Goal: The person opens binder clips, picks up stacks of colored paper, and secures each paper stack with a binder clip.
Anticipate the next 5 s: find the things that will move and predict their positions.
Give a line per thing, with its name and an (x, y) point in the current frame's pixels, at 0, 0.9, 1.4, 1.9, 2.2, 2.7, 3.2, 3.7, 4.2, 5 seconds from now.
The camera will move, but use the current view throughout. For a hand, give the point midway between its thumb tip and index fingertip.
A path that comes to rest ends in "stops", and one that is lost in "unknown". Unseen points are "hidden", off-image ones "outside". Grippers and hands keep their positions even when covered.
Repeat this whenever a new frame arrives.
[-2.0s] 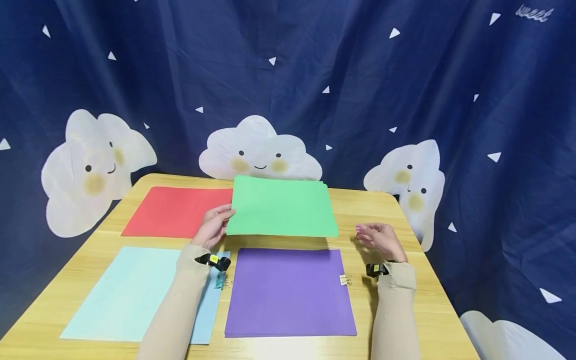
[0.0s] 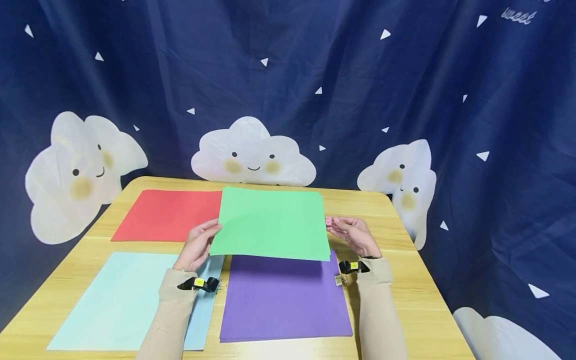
green paper stack: (272, 223) (274, 224) (274, 225) (277, 223) (280, 219) (283, 214) (282, 216) stops
pink binder clip: (328, 222) (328, 223) (327, 224) (328, 219) (330, 216) (329, 208) (326, 206) (322, 208) (323, 212) (321, 216)
left hand: (217, 223) (220, 224) (221, 225) (223, 222) (226, 215) (231, 206) (236, 207) (237, 213) stops
right hand: (331, 221) (329, 222) (328, 222) (329, 217) (330, 213) (331, 205) (324, 206) stops

